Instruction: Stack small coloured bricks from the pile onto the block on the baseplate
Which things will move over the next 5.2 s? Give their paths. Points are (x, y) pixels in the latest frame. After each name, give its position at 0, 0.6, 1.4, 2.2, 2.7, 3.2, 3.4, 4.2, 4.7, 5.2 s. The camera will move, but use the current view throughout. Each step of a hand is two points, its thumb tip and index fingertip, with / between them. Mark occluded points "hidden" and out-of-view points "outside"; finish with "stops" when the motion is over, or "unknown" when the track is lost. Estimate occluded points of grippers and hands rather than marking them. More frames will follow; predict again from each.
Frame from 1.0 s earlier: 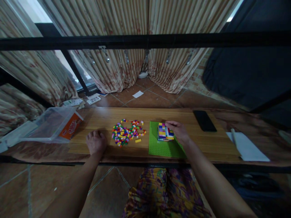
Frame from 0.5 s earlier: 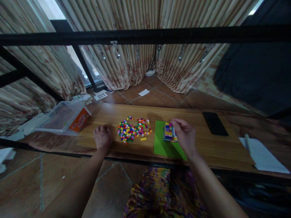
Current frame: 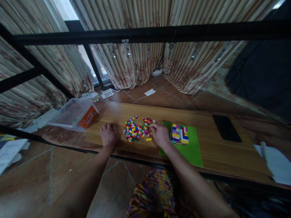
small white brick: hidden hidden hidden (167, 126) (182, 128) stops
right hand: (152, 128)/(148, 128) (154, 126)/(150, 125) (148, 126)/(148, 127) (167, 127)/(164, 127) (184, 127)/(182, 129) (184, 127)/(183, 130) (182, 126)/(181, 129) (184, 126)/(184, 128) (183, 127)/(182, 126) (184, 126)/(182, 126)

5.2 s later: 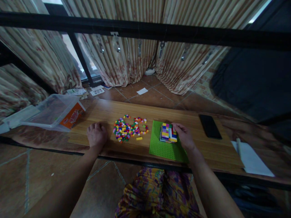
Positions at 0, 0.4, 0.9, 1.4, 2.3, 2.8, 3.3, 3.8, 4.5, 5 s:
long yellow brick: (139, 139) (139, 139) (139, 139) (139, 139) (139, 139) (138, 141) (152, 143) (160, 142) (138, 142) hidden
right hand: (173, 125)/(171, 126) (171, 125)/(171, 126) (176, 123)/(172, 124) (168, 122)/(167, 125) (140, 140)/(137, 140) (140, 142)/(138, 143) (153, 145)/(150, 142) (161, 144)/(158, 141) (139, 144)/(135, 142) (133, 138)/(128, 138)

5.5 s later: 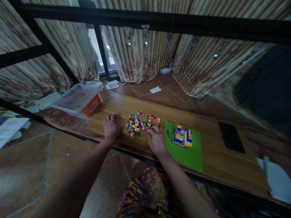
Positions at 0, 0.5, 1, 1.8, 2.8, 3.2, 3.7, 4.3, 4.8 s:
small yellow brick: hidden hidden (148, 138) (179, 130) (176, 130) (177, 132) (176, 133) (176, 133) (179, 131)
right hand: (149, 133)/(144, 132) (138, 136)/(136, 138) (151, 140)/(146, 139) (181, 135)/(178, 128) (181, 137)/(174, 132) (181, 138)/(173, 133) (181, 139)/(173, 135) (180, 138)/(174, 135) (186, 133)/(183, 131)

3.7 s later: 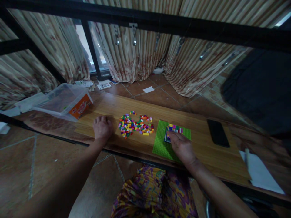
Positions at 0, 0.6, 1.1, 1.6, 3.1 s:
right hand: (172, 137)/(165, 134) (171, 137)/(166, 134) (177, 132)/(174, 130) (172, 131)/(172, 131) (132, 134)/(130, 135)

